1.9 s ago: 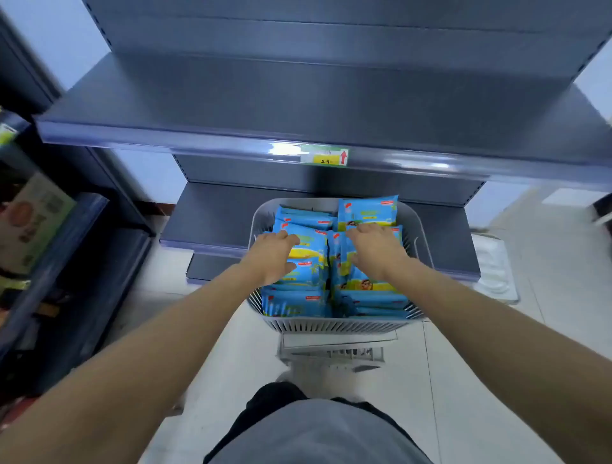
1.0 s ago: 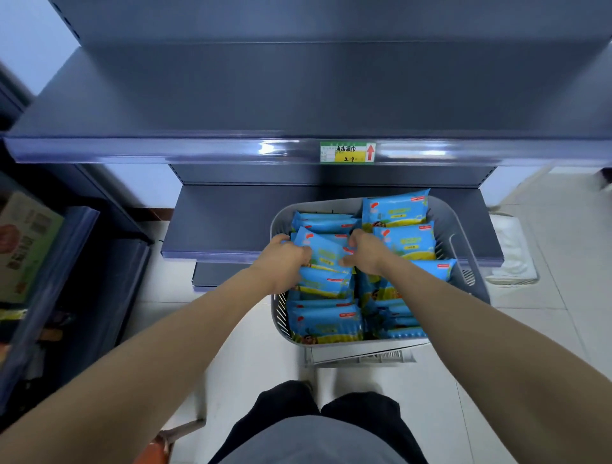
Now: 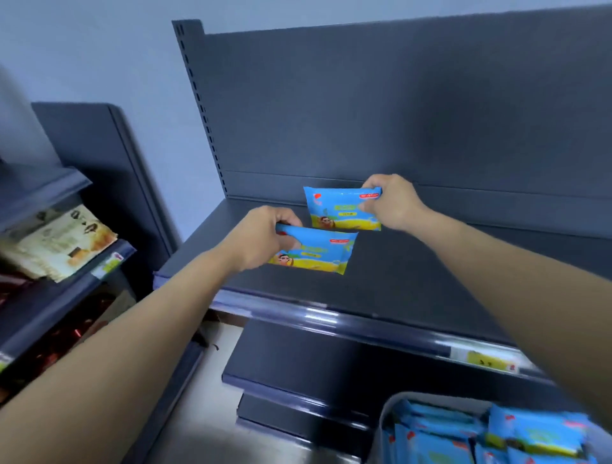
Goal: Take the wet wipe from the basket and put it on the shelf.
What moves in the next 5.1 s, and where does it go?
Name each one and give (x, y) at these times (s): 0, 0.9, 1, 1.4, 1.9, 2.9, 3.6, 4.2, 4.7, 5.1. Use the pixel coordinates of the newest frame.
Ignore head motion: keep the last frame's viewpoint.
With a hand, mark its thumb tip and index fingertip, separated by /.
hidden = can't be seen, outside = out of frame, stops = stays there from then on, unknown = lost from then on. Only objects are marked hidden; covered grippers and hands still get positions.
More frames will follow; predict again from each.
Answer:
blue and yellow wet wipe pack: (342, 209) (291, 186) (290, 185) (289, 191) stops
blue and yellow wet wipe pack: (314, 250) (282, 211) (285, 209) (288, 211) (279, 220) (279, 220) (279, 220) (279, 220) hidden hidden
blue and yellow wet wipe pack: outside outside outside outside outside outside outside (344, 217) (275, 212) (282, 207)
blue and yellow wet wipe pack: (435, 450) (435, 450) (435, 450) (435, 450) (435, 450) outside (459, 433) (294, 256) (254, 235) (268, 227)
left hand: (294, 245)/(297, 238) (271, 200)/(274, 191) (274, 197)/(276, 187) (279, 199)/(276, 181) (409, 274)/(410, 241) outside/(411, 423) (434, 424)/(424, 404) (279, 260)/(278, 247) (242, 237)/(242, 226) (257, 226)/(259, 210)
right hand: (362, 204)/(361, 196) (313, 184)/(310, 179) (314, 183)/(310, 179) (318, 187)/(317, 179) (444, 274)/(438, 252) outside (581, 447)/(572, 425) (357, 212)/(357, 201) (291, 215)/(290, 204) (300, 212)/(298, 201)

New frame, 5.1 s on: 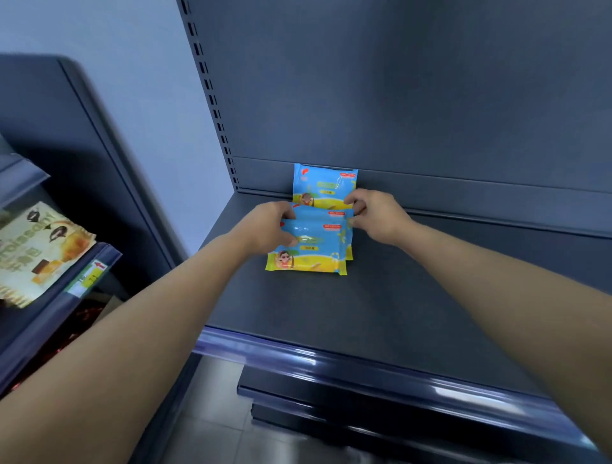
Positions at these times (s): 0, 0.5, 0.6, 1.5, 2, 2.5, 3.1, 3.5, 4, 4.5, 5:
blue and yellow wet wipe pack: (309, 247) (299, 222) stops
blue and yellow wet wipe pack: outside outside outside outside outside outside outside (362, 285) (317, 251) (331, 263) (331, 263)
blue and yellow wet wipe pack: outside outside outside outside outside outside (520, 463) (324, 348) (289, 296) (309, 281) (319, 312)
left hand: (294, 244)/(293, 219) (336, 233)/(330, 200) (363, 234)/(359, 201) outside outside outside outside/(506, 458) (291, 361)/(298, 343) (270, 300)/(272, 287) (294, 273)/(294, 241) (361, 275)/(358, 234)
right hand: (350, 222)/(345, 205) (380, 225)/(377, 202) (406, 231)/(405, 203) outside outside outside outside/(600, 357) (356, 287)/(344, 241) (327, 254)/(336, 239) (353, 228)/(343, 216) (409, 270)/(399, 236)

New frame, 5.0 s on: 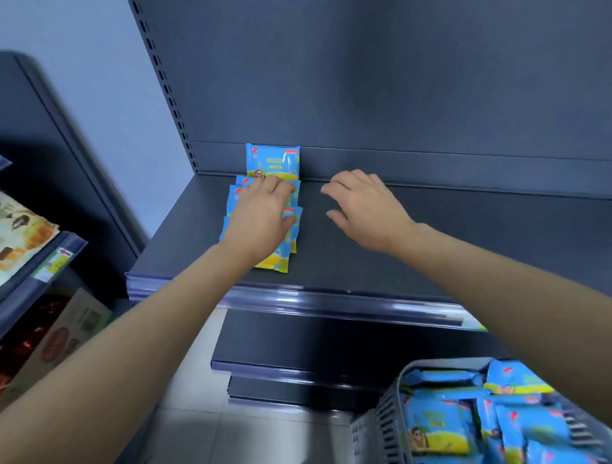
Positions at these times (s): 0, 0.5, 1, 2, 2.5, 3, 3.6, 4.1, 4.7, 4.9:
blue and yellow wet wipe pack: (516, 378) (516, 378) (516, 378) (515, 398) (498, 364) (355, 246) (257, 224) (264, 205) (281, 214) (281, 214)
blue and yellow wet wipe pack: outside outside outside outside outside (336, 319) (219, 257) (243, 237) (271, 235) (276, 244)
left hand: (294, 215)/(291, 185) (490, 310)/(492, 271) (534, 407)/(525, 369) outside outside (323, 328)/(332, 314) (203, 256)/(212, 244) (230, 237)/(240, 226) (261, 236)/(258, 200) (287, 237)/(284, 201)
right hand: (328, 207)/(321, 183) (530, 291)/(522, 260) (567, 389)/(551, 377) (558, 397)/(532, 376) (536, 364)/(518, 345) (360, 253)/(361, 226) (256, 227)/(253, 206) (273, 210)/(269, 189) (309, 207)/(302, 190) (329, 216)/(321, 192)

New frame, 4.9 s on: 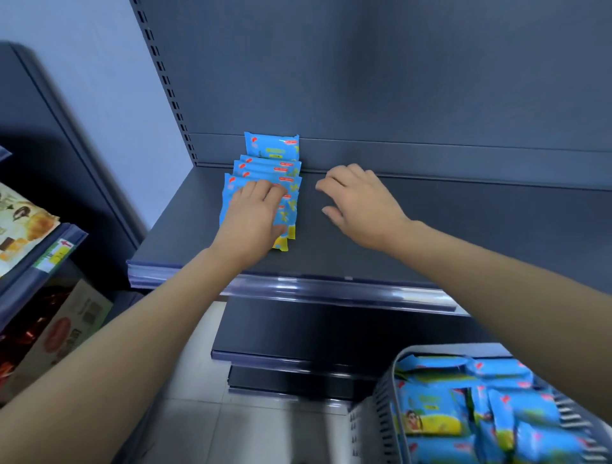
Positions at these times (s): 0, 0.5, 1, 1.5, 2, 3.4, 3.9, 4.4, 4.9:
blue and yellow wet wipe pack: (550, 444) (550, 444) (539, 446) (526, 437) (475, 247) (366, 179) stops
blue and yellow wet wipe pack: (442, 450) (442, 450) (463, 459) (453, 457) (456, 334) (338, 184) (340, 191) stops
left hand: (284, 225)/(282, 190) (497, 348)/(500, 307) outside/(472, 448) outside (449, 337)/(452, 326) (330, 177)/(332, 158) (350, 171)/(347, 146) (472, 204)/(475, 164) (552, 403)/(543, 362)
right hand: (325, 204)/(318, 180) (530, 339)/(518, 306) (553, 447)/(524, 409) (568, 447)/(546, 431) (492, 251)/(490, 227) (360, 138)/(358, 136) (379, 157)/(379, 141) (499, 202)/(499, 172) (574, 399)/(555, 365)

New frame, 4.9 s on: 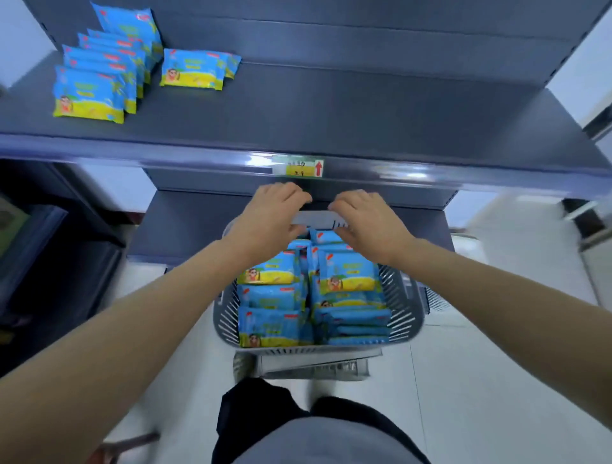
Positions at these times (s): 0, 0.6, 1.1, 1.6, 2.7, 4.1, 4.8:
blue and yellow wet wipe pack: (348, 271) (341, 272) (323, 233) (228, 67) (187, 60) stops
blue and yellow wet wipe pack: (271, 297) (280, 299) (281, 301) (206, 130) (188, 87) (180, 86) (180, 86)
left hand: (305, 224)/(308, 195) (274, 305)/(272, 286) (265, 301)/(268, 290) (184, 123)/(182, 114) (171, 68)/(176, 49) (298, 264)/(299, 231) (272, 291)/(273, 265)
right hand: (338, 229)/(333, 206) (357, 285)/(349, 246) (338, 234)/(335, 216) (242, 76)/(241, 59) (203, 35)/(204, 22) (331, 277)/(322, 253) (362, 279)/(362, 277)

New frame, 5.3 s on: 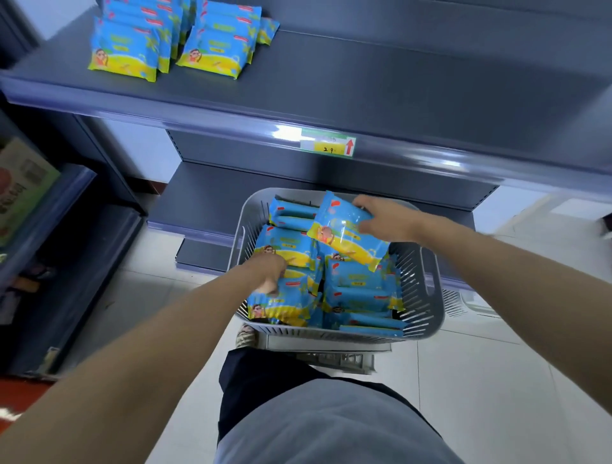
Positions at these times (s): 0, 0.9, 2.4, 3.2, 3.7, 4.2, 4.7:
blue and yellow wet wipe pack: (348, 231) (235, 64) (216, 35) stops
blue and yellow wet wipe pack: (285, 284) (188, 72) (203, 64) stops
blue and yellow wet wipe pack: (355, 220) (355, 220) (355, 220) (355, 220) (356, 225) (354, 213) (335, 147)
blue and yellow wet wipe pack: (294, 209) (294, 209) (294, 209) (294, 209) (304, 212) (299, 213) (291, 194)
left hand: (273, 294)/(274, 279) (167, 57)/(174, 51) (263, 19)/outside (303, 237)/(304, 206) (286, 235)/(288, 213) (289, 249)/(291, 230) (273, 181)/(271, 184)
right hand: (355, 225)/(354, 217) (223, 54)/(229, 32) (296, 1)/outside (365, 249)/(361, 227) (373, 249)/(364, 235) (382, 209)/(373, 195) (363, 152)/(352, 123)

